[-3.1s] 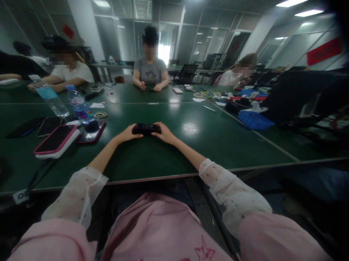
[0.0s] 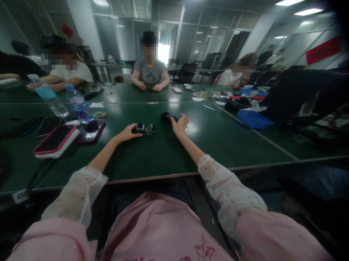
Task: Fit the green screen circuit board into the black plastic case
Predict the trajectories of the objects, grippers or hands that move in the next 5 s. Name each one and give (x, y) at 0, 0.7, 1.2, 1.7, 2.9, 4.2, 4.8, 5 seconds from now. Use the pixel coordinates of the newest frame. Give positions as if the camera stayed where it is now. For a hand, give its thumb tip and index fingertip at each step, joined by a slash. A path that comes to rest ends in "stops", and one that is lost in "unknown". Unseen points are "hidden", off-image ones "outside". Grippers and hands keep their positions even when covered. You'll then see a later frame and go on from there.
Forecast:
black plastic case: (170, 118) (169, 118) (170, 118) (170, 118) (151, 123) (147, 130) stops
right hand: (173, 118)/(180, 115) (169, 121)/(176, 116) (170, 122)/(176, 117) (170, 122)/(176, 117) (154, 127)/(157, 119) (152, 135)/(153, 125) stops

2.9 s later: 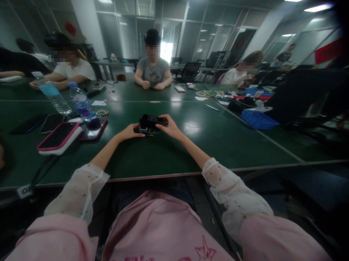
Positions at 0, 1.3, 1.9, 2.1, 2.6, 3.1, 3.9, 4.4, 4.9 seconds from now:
black plastic case: (153, 122) (149, 129) (149, 128) (148, 128) (148, 128) (148, 128) (156, 118) (177, 111) (176, 117)
right hand: (156, 126)/(159, 118) (154, 134)/(155, 124) (154, 135)/(154, 125) (154, 135)/(154, 125) (154, 135)/(155, 125) (154, 133)/(155, 124) (158, 124)/(161, 115) (177, 116)/(184, 111) (175, 120)/(183, 115)

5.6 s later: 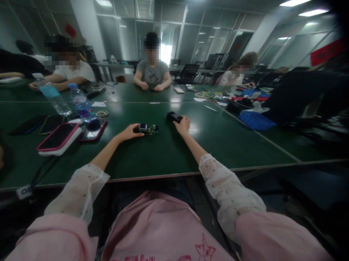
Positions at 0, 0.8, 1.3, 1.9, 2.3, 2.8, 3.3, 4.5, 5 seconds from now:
black plastic case: (175, 117) (175, 118) (166, 120) (152, 123) (148, 127) (148, 129) (148, 129) (148, 128) (149, 126)
left hand: (144, 135)/(144, 128) (144, 135)/(144, 128) (143, 135)/(144, 128) (144, 135)/(143, 128) (144, 135)/(141, 121) (144, 135)/(143, 126) stops

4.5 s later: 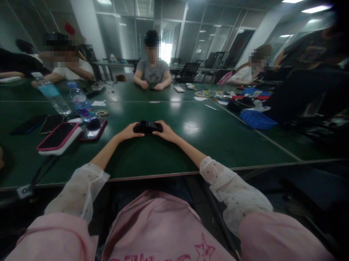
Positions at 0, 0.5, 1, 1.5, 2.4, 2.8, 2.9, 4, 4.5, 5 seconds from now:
black plastic case: (148, 128) (149, 126) (161, 114) (168, 119) (168, 119) (168, 118) (168, 119) (152, 122) (149, 127) (148, 128)
right hand: (153, 133)/(155, 124) (153, 131)/(155, 122) (161, 120)/(166, 113) (167, 124)/(174, 117) (166, 123)/(173, 117) (167, 123)/(173, 117) (167, 123)/(172, 117) (154, 128)/(155, 119) (153, 132)/(154, 120) (152, 134)/(153, 123)

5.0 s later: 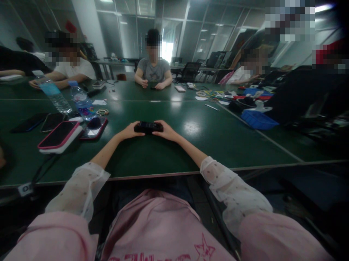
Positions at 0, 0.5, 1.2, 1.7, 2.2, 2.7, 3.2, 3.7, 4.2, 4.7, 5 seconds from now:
black plastic case: (149, 128) (149, 128) (149, 128) (149, 128) (149, 128) (149, 127) (150, 125) (152, 123) (157, 116) (166, 112) (170, 113)
right hand: (153, 133)/(154, 123) (153, 134)/(154, 124) (153, 134)/(155, 125) (154, 134)/(155, 125) (153, 133)/(155, 124) (154, 133)/(155, 124) (154, 131)/(156, 122) (155, 129)/(157, 120) (159, 121)/(162, 115) (165, 116)/(171, 112) (170, 118)/(176, 113)

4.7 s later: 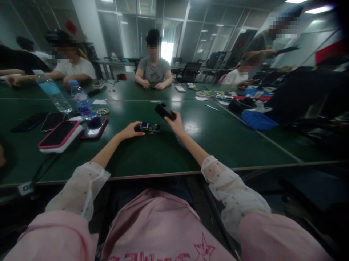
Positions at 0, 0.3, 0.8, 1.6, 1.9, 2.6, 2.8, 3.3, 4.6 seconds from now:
black plastic case: (166, 112) (170, 113) (172, 115) (172, 117) (172, 117) (172, 117) (172, 117) (164, 116) (160, 118)
right hand: (165, 116)/(171, 112) (170, 118)/(176, 113) (172, 120)/(177, 115) (172, 121)/(177, 116) (172, 122)/(177, 116) (172, 122)/(177, 116) (172, 122)/(177, 116) (166, 121)/(169, 113) (161, 121)/(163, 113)

